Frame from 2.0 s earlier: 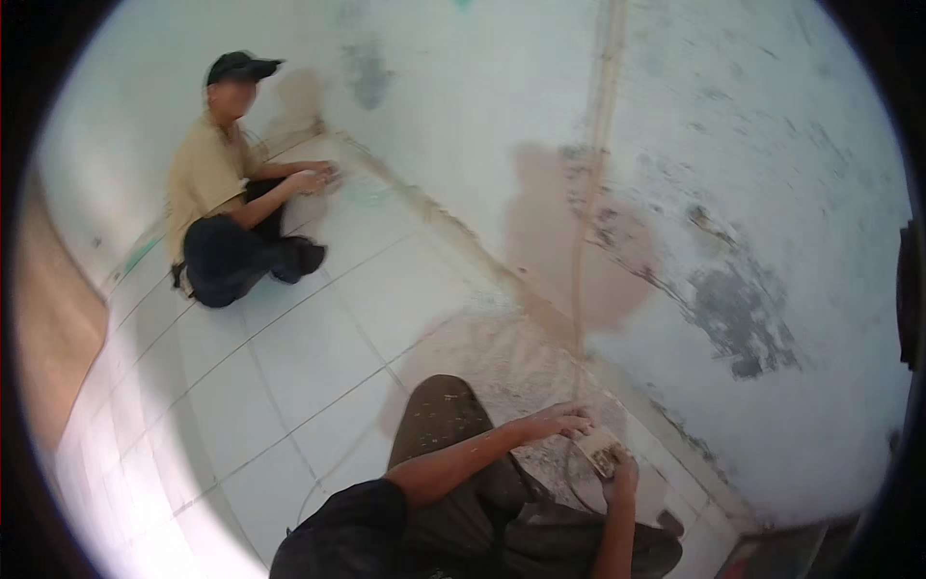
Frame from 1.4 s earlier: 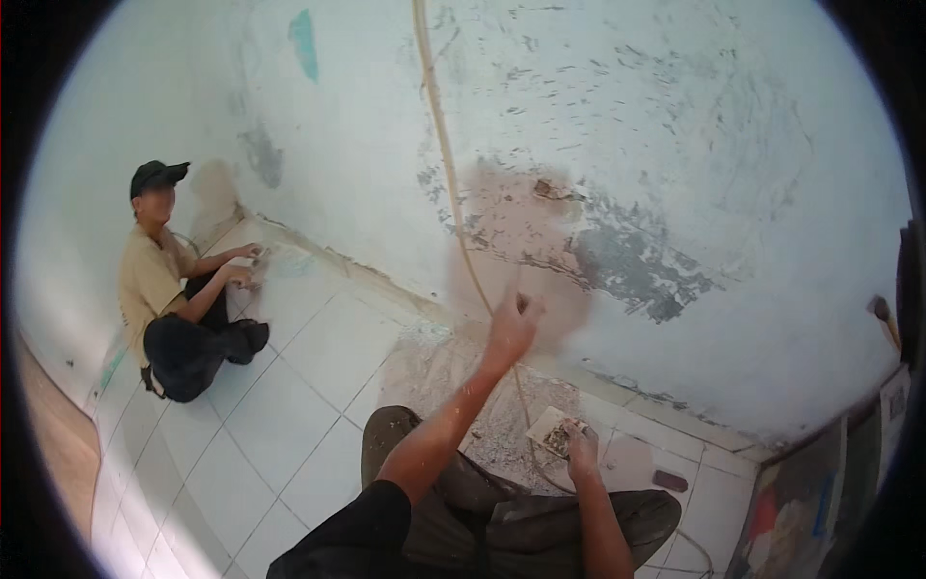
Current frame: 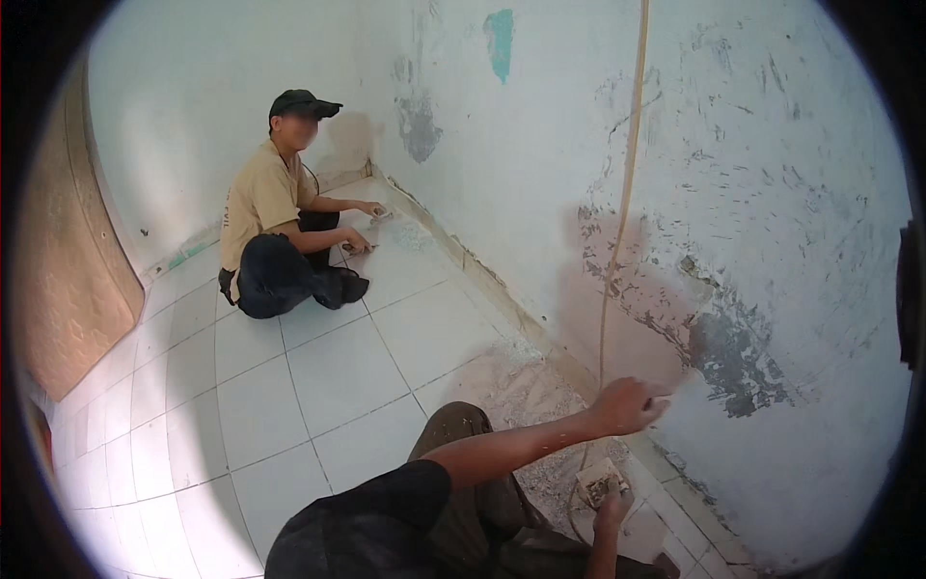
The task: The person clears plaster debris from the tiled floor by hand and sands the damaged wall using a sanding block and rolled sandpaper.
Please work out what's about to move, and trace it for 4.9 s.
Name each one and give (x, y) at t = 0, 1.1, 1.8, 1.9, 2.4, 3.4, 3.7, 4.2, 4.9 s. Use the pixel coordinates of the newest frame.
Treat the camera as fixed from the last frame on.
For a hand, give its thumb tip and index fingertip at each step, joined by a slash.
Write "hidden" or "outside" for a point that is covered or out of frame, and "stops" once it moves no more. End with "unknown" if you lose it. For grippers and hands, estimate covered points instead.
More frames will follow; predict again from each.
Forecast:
plaster-stained flat scraper: (600, 482) (668, 304) (634, 318) (602, 302) (623, 322) (647, 506) outside outside (655, 557)
rolled reddish-brown sandpaper: (666, 565) (666, 565) (666, 565) (666, 565) (666, 565) (666, 565) (666, 565) (670, 521) (501, 385)
left hand: (660, 408)/(667, 394) (561, 405)/(561, 405) (555, 401)/(557, 402) (555, 402)/(557, 404) (563, 415)/(561, 424) (580, 464)/(594, 440) (646, 542)/(656, 532) (666, 525)/(676, 513) (504, 367)/(504, 368)
right hand: (614, 477)/(609, 475) (671, 305)/(681, 303) (625, 312)/(630, 308) (610, 298)/(616, 294) (624, 325)/(635, 319) (647, 488)/(657, 484) outside outside (659, 554)/(661, 554)

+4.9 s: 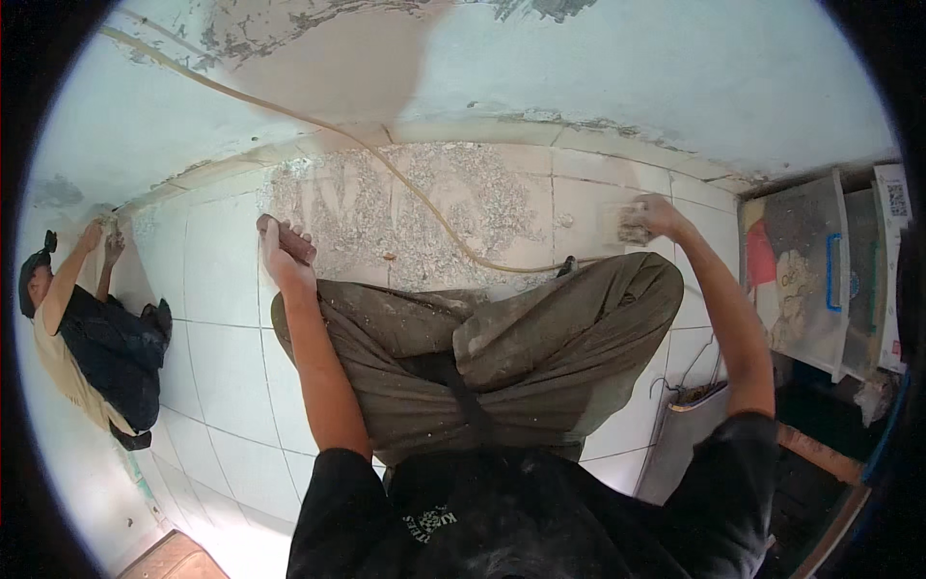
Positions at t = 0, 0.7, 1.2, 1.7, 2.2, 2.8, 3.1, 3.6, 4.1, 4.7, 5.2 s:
plaster-stained flat scraper: (624, 223) (531, 206) (622, 137) (650, 201) (556, 280) (484, 299) (425, 226) (511, 146) (490, 347) (501, 351) (486, 328)
rolled reddish-brown sandpaper: (287, 239) (280, 225) (232, 362) (332, 480) (328, 445) (325, 375) (281, 312) hidden outside outside hidden
left hand: (271, 222)/(277, 219) (287, 213)/(276, 212) (242, 352)/(220, 346) (337, 478)/(320, 471) (306, 462)/(299, 469) (332, 379)/(322, 360) (401, 386)/(387, 368) unknown
right hand: (624, 218)/(626, 214) (521, 186)/(525, 190) (636, 134)/(639, 135) (664, 198)/(660, 198) (552, 266)/(557, 279) (476, 284)/(483, 281) (426, 224)/(438, 224) (518, 165)/(511, 145) (497, 350)/(491, 340) (514, 358)/(509, 347) (495, 338)/(489, 328)

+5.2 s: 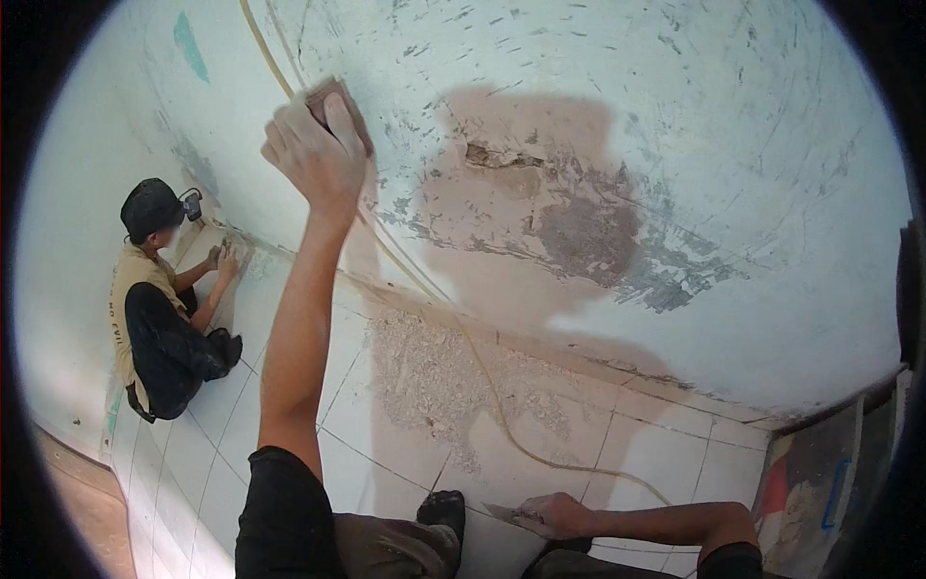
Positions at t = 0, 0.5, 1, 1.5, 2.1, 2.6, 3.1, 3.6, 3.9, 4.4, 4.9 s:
plaster-stained flat scraper: (514, 517) (504, 532) (505, 532) (510, 527) (511, 524) (513, 535) (536, 512) (550, 507) (537, 513) (547, 479) (560, 483)
rolled reddish-brown sandpaper: (330, 111) (336, 84) (324, 90) (357, 129) (359, 74) (447, 269) (331, 142) (371, 186) (444, 296) (502, 33) (584, 390)
left hand: (342, 102)/(316, 91) (355, 78)/(314, 67) (327, 114)/(318, 82) (350, 156)/(346, 141) (365, 107)/(357, 85) (438, 278)/(438, 260) (334, 157)/(324, 144) (374, 210)/(368, 194) (433, 304)/(434, 291) (482, 90)/(478, 47) (557, 379)/(586, 366)
right hand: (518, 526)/(516, 517) (508, 541)/(510, 532) (508, 538)/(509, 529) (508, 531)/(516, 527) (509, 534)/(515, 527) (513, 545)/(518, 533) (538, 521)/(539, 512) (546, 516)/(558, 515) (537, 519)/(547, 515) (537, 479)/(542, 479) (555, 472)/(551, 479)

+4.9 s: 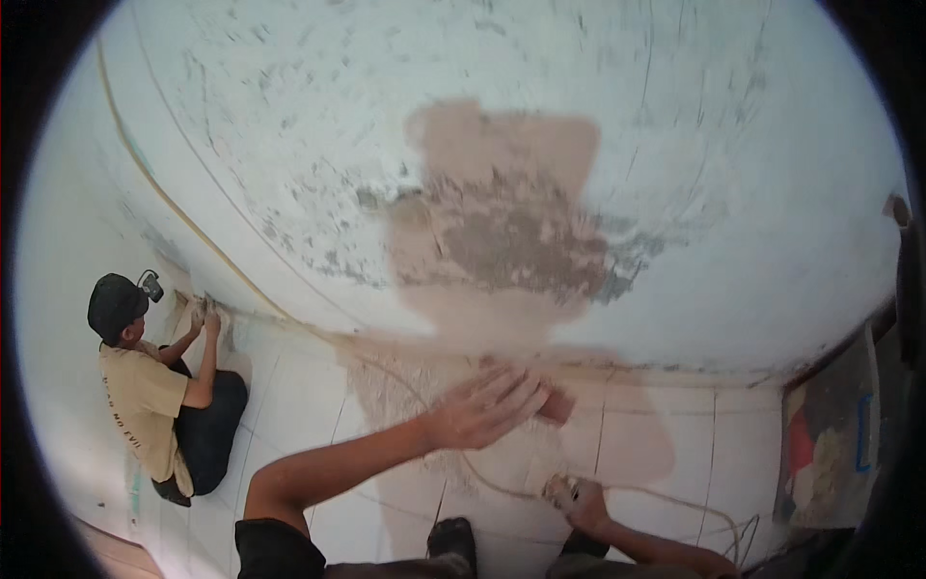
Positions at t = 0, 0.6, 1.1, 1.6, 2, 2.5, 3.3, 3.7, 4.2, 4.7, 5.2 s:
plaster-stained flat scraper: (561, 492) (555, 485) (652, 363) (636, 329) (632, 326) (629, 321) (584, 329) (619, 336) (640, 320) (552, 382) (581, 351)
rolled reddish-brown sandpaper: (543, 401) (520, 389) (507, 462) (496, 480) (497, 488) (512, 467) (472, 416) (484, 425) (479, 430) stops
left hand: (514, 395)/(539, 377) (509, 404)/(525, 388) (495, 470)/(509, 455) (492, 490)/(500, 475) (504, 501)/(509, 486) (517, 478)/(513, 470) (477, 426)/(477, 408) (490, 436)/(487, 410) (485, 440)/(484, 411) (484, 443)/(481, 410) (478, 441)/(475, 409)
right hand: (553, 482)/(552, 490) (556, 485)/(557, 490) (652, 376)/(646, 365) (635, 335)/(641, 323) (640, 330)/(644, 325) (639, 330)/(641, 328) (598, 338)/(598, 332) (630, 339)/(630, 328) (644, 324)/(647, 320) (570, 390)/(558, 375) (600, 358)/(599, 348)

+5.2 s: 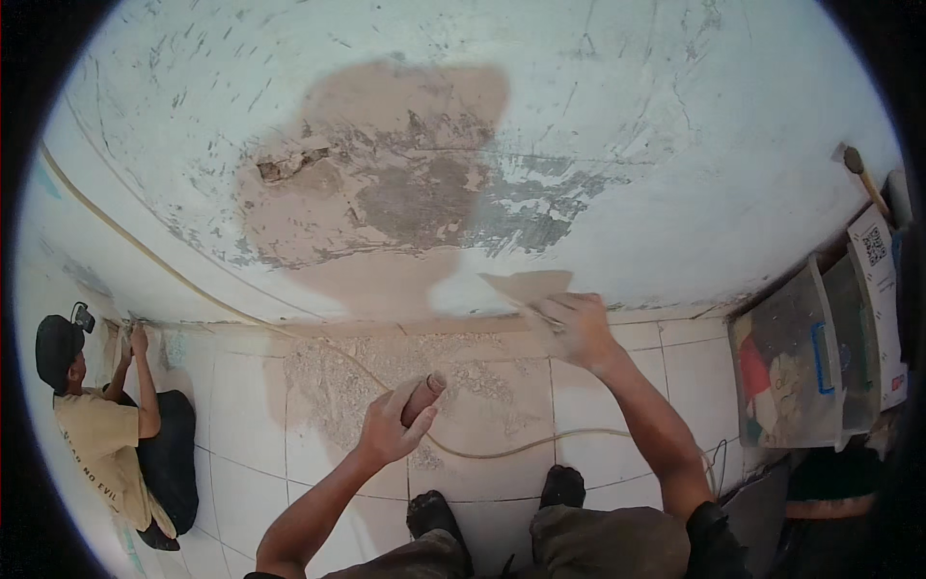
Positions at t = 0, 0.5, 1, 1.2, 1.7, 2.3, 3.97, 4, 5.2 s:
plaster-stained flat scraper: (521, 303) (618, 274) (652, 272) (591, 260) (524, 276) (589, 307) (535, 325) (550, 326) (568, 305)
rolled reddish-brown sandpaper: (421, 400) (421, 397) (417, 386) (426, 393) (421, 398) (408, 392) (402, 401) (399, 403) outside
left hand: (430, 411)/(419, 379) (429, 411)/(419, 376) (428, 391)/(412, 361) (436, 401)/(423, 374) (438, 409)/(420, 383) (423, 402)/(410, 380) (412, 415)/(402, 393) (410, 417)/(400, 395) outside
right hand: (541, 307)/(539, 297) (620, 279)/(621, 280) (646, 277)/(651, 271) (598, 263)/(603, 255) (535, 283)/(529, 267) (579, 298)/(568, 279) (547, 322)/(529, 295) (559, 321)/(544, 295) (561, 292)/(559, 277)

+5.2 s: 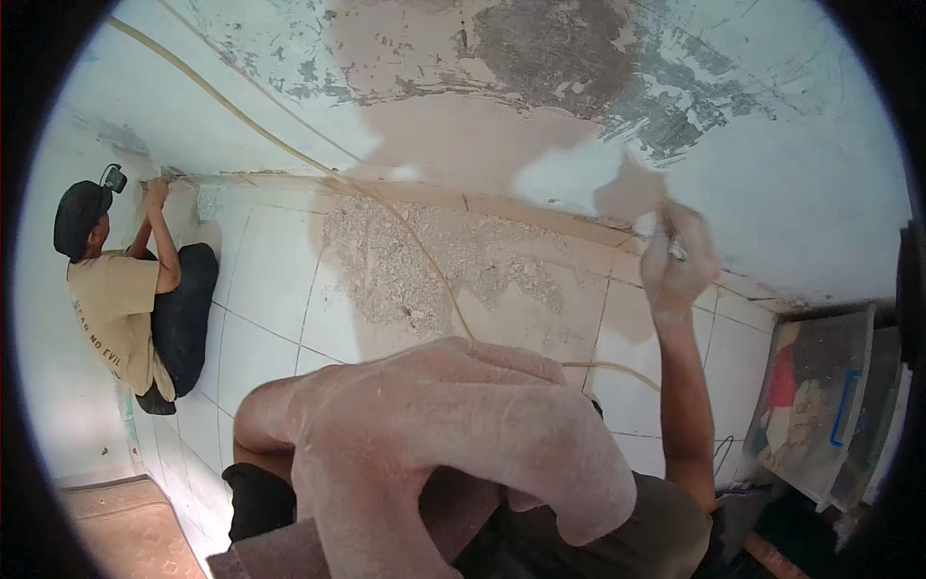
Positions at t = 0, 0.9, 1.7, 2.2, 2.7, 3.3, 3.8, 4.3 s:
plaster-stained flat scraper: (666, 224) (598, 231) (668, 216) hidden hidden (611, 213) (659, 218) (649, 210)
rolled reddish-brown sandpaper: (354, 538) (481, 371) (463, 352) hidden hidden (376, 319) (355, 326) (311, 341)
left hand: outside (482, 381)/(493, 364) (465, 368)/(473, 342) (448, 353)/(449, 338) (392, 382)/(394, 370) (423, 340)/(439, 306) unknown
right hand: (661, 208)/(664, 192) (598, 223)/(593, 199) (631, 233)/(630, 197) (338, 203)/(339, 174) (178, 326)/(191, 294) (594, 211)/(590, 189) (660, 224)/(661, 218) (652, 215)/(653, 209)

